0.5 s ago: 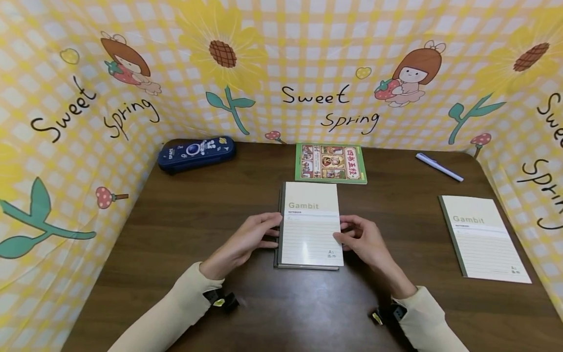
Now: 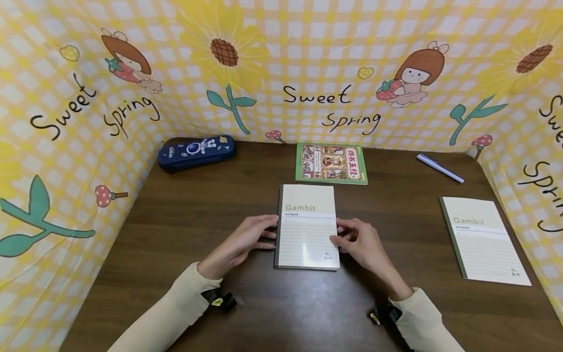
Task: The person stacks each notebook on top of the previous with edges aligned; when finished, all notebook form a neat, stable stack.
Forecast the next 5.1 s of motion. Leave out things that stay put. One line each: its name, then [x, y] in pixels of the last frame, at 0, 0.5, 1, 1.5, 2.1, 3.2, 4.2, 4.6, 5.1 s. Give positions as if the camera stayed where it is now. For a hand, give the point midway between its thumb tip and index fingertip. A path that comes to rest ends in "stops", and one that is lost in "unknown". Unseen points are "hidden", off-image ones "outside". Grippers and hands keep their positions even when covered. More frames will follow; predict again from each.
white Gambit notebook: [483, 239] [483, 239] [483, 239] [483, 239] [483, 239] [483, 239] [478, 232] [454, 228] [427, 226]
left hand: [269, 218] [269, 218] [269, 218] [277, 215] [325, 220] [439, 268] [447, 280] [420, 272] [391, 270]
right hand: [324, 228] [324, 230] [324, 232] [326, 232] [356, 242] [455, 254] [457, 269] [432, 265] [405, 264]

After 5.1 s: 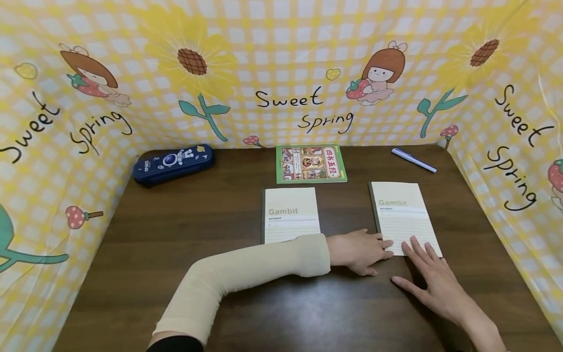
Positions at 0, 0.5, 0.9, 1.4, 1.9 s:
white Gambit notebook: [404, 218] [400, 219] [401, 219] [401, 219] [402, 230]
left hand: [374, 264] [383, 255] [379, 219] [368, 210] [365, 214]
right hand: [387, 257] [396, 248] [411, 226] [418, 219] [411, 224]

